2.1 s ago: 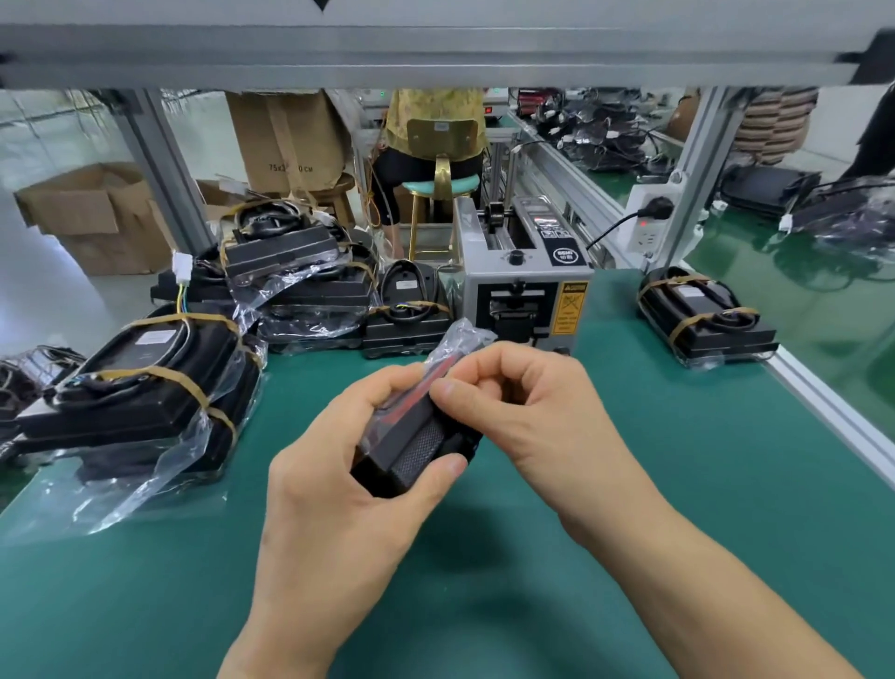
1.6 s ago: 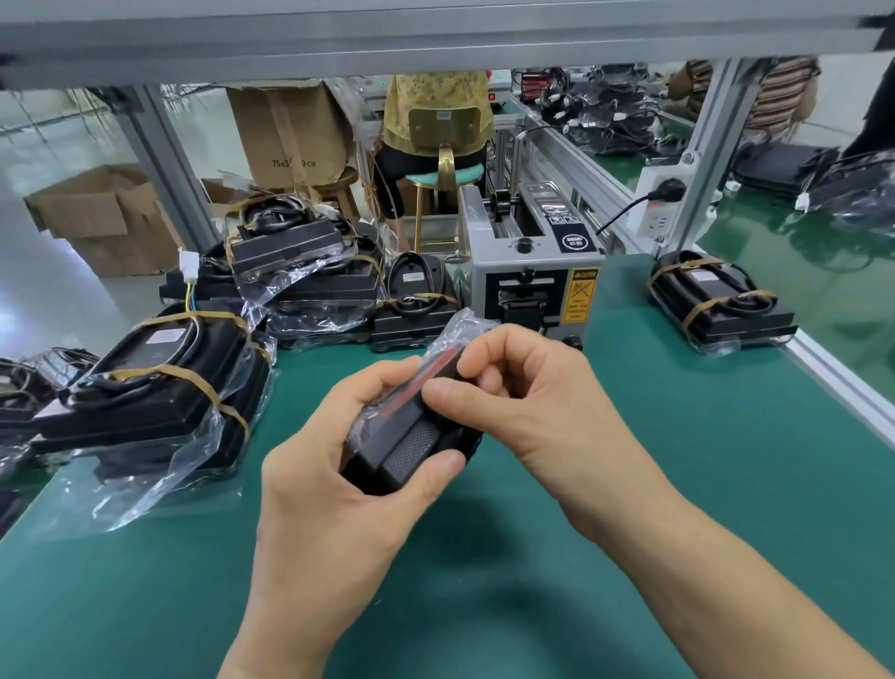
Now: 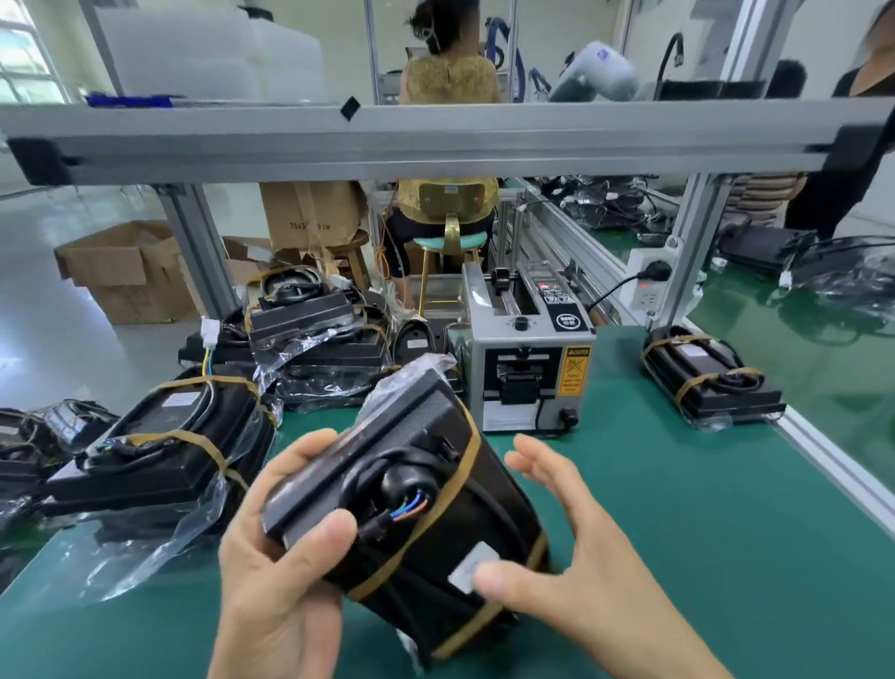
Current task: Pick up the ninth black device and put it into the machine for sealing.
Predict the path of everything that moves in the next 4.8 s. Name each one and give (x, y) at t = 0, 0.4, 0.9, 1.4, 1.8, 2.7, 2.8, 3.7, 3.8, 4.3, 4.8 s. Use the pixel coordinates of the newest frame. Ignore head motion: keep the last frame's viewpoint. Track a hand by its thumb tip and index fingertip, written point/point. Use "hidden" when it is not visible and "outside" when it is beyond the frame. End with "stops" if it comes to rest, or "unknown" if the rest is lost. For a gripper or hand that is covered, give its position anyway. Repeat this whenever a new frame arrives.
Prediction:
black device with plastic film and rubber bands: (415, 511) (476, 522) (443, 531) (440, 536) (442, 542) (439, 539) (440, 537) (422, 529) (420, 528) (423, 517) (411, 552)
left hand: (386, 560)/(339, 441) (370, 565)/(356, 475) (356, 502)/(358, 472) (349, 521)/(352, 501) (334, 465)/(341, 460) (412, 598)/(378, 479) (429, 610)/(383, 481) (425, 614)/(367, 509) (434, 608)/(367, 502) (454, 576)/(387, 480) (455, 587)/(399, 503)
right hand: (475, 603)/(496, 443) (503, 588)/(513, 474) (473, 570)/(464, 491) (473, 565)/(458, 490) (474, 574)/(458, 488) (474, 566)/(456, 485) (471, 561)/(454, 482) (527, 369)/(527, 385) (513, 365)/(511, 377) (446, 457)/(450, 485) (369, 531)/(401, 528)

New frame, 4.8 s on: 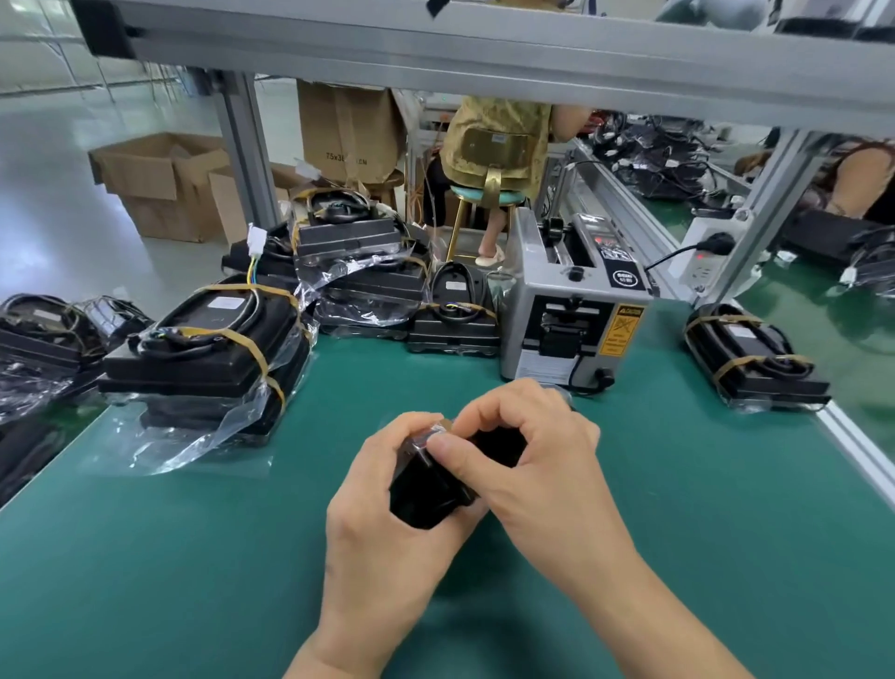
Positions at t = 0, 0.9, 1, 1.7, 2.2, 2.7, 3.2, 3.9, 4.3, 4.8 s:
black device with plastic film and rubber bands: (454, 469) (465, 462) (463, 459) (482, 438) (484, 430) (486, 429) (491, 440) (486, 442) (514, 429) (506, 456)
left hand: (490, 509)/(445, 423) (477, 515)/(435, 425) (465, 516)/(425, 417) (497, 498)/(498, 418) (510, 466)/(491, 411) (521, 461)/(500, 405) (519, 460)/(502, 409) (529, 475)/(509, 384) (526, 495)/(464, 352) (460, 512)/(441, 385)
right hand: (419, 442)/(449, 445) (457, 429)/(454, 417) (511, 420)/(504, 402) (527, 461)/(530, 375) (574, 372)/(570, 350) (560, 325)/(557, 335) (523, 400)/(524, 391) (560, 397)/(557, 375) (563, 499)/(612, 351) (519, 502)/(536, 375)

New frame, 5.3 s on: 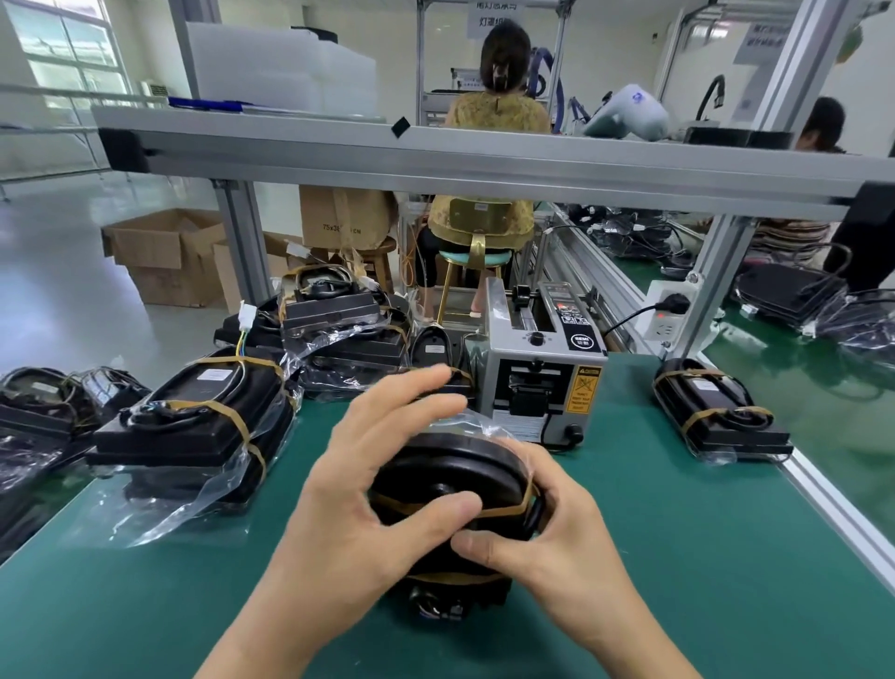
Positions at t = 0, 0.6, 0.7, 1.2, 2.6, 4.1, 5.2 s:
black device with plastic film and rubber bands: (450, 511) (452, 509) (455, 511) (452, 514) (392, 503) (472, 600) (453, 548)
left hand: (475, 504)/(468, 401) (481, 514)/(470, 433) (481, 514)/(472, 430) (478, 524)/(469, 435) (427, 503)/(399, 416) (430, 471)/(461, 475) (410, 617)/(391, 515)
right hand: (453, 552)/(468, 448) (499, 485)/(489, 410) (483, 468)/(466, 425) (484, 472)/(472, 449) (437, 442)/(435, 411) outside/(512, 549) (451, 572)/(475, 494)

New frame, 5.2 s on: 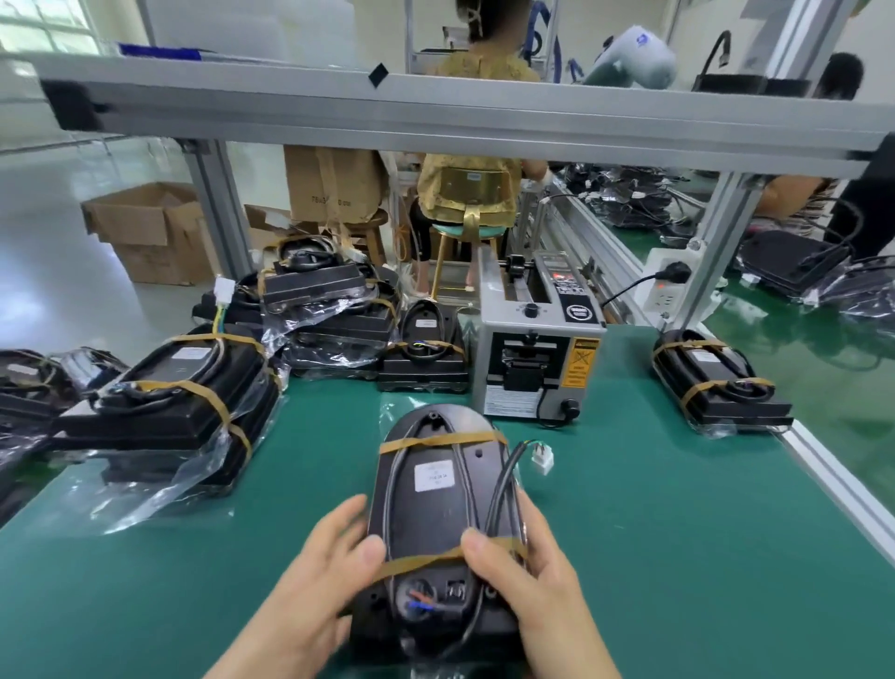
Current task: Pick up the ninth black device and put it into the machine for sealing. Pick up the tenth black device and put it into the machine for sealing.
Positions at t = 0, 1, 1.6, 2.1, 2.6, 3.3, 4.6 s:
black device with plastic film and rubber bands: (441, 532) (307, 435) stops
black device with plastic film and rubber bands: (717, 384) (717, 384) (717, 384) (706, 379) (705, 383) (717, 464) (477, 500)
left hand: (392, 609)/(377, 497) (348, 490)/(342, 450) (390, 499)/(359, 464) (393, 475)/(371, 442) unknown
right hand: (438, 557)/(464, 475) (337, 425)/(356, 438) (683, 404)/(694, 384) (659, 381)/(738, 356) (676, 385)/(749, 369) (721, 522)/(735, 439) (509, 546)/(512, 435)

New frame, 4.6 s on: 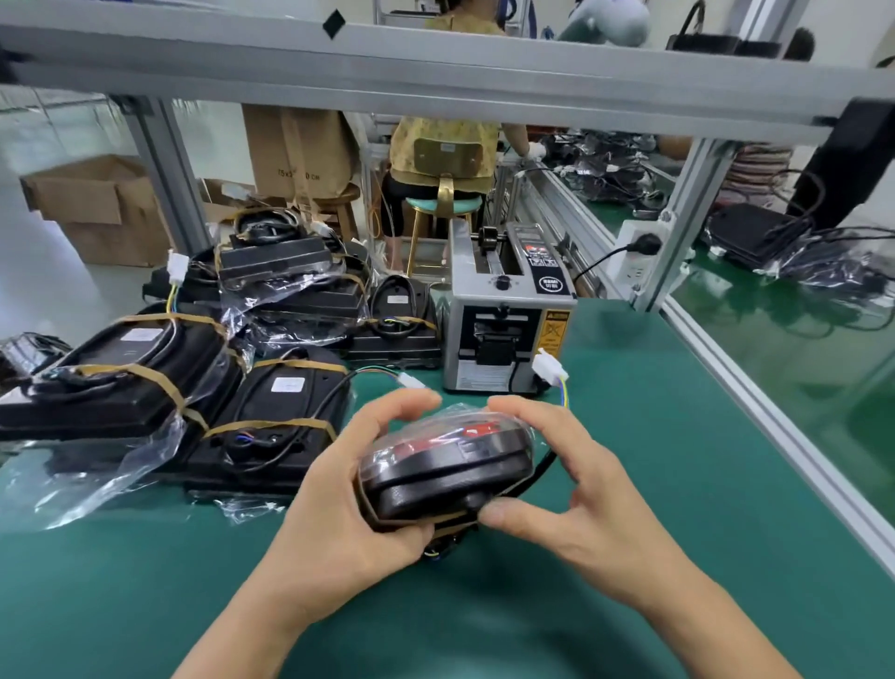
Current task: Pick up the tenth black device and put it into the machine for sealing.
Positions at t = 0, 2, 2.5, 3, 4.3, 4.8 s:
black device with plastic film and rubber bands: (446, 473) hidden (358, 451) (364, 453) (373, 455) (446, 476)
right hand: (480, 518)/(482, 408) (510, 328)/(515, 339) (516, 333)/(534, 340) (434, 377)/(435, 397) (442, 545)/(473, 415) (484, 521)/(487, 426)

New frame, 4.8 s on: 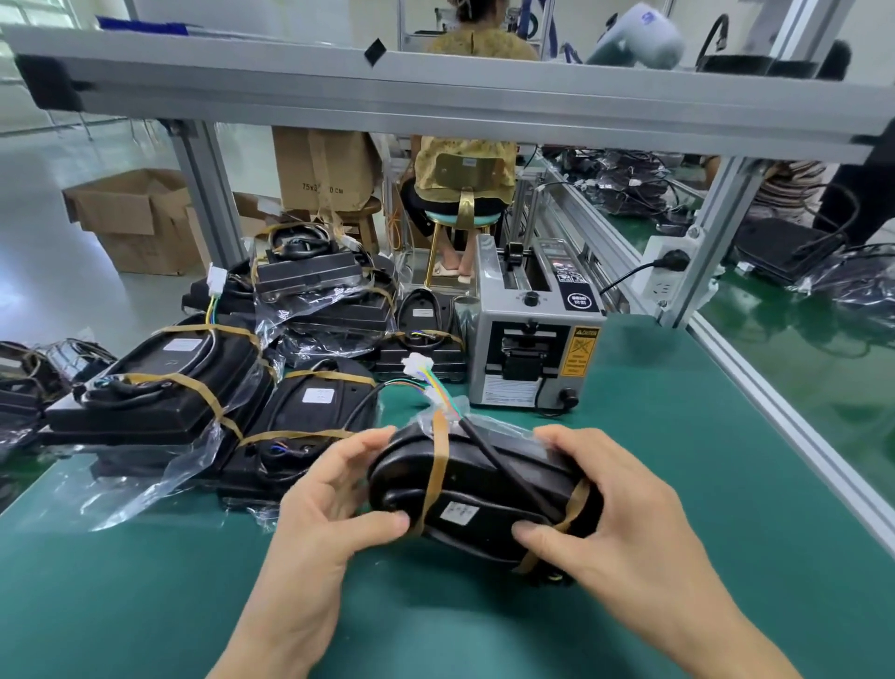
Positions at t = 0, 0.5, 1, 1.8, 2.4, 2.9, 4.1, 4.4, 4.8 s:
left hand: (408, 535)/(391, 433) (444, 451)/(440, 428) (434, 474)/(426, 443) (436, 456)/(427, 452) (440, 533)/(434, 446) (447, 539)/(438, 457) (460, 550)/(440, 468) stops
right hand: (519, 540)/(521, 444) (514, 550)/(503, 458) (480, 530)/(491, 455) (501, 442)/(505, 463) (553, 376)/(544, 390) (533, 346)/(541, 354) (441, 480)/(453, 501) (478, 475)/(463, 478) (451, 481)/(462, 488)

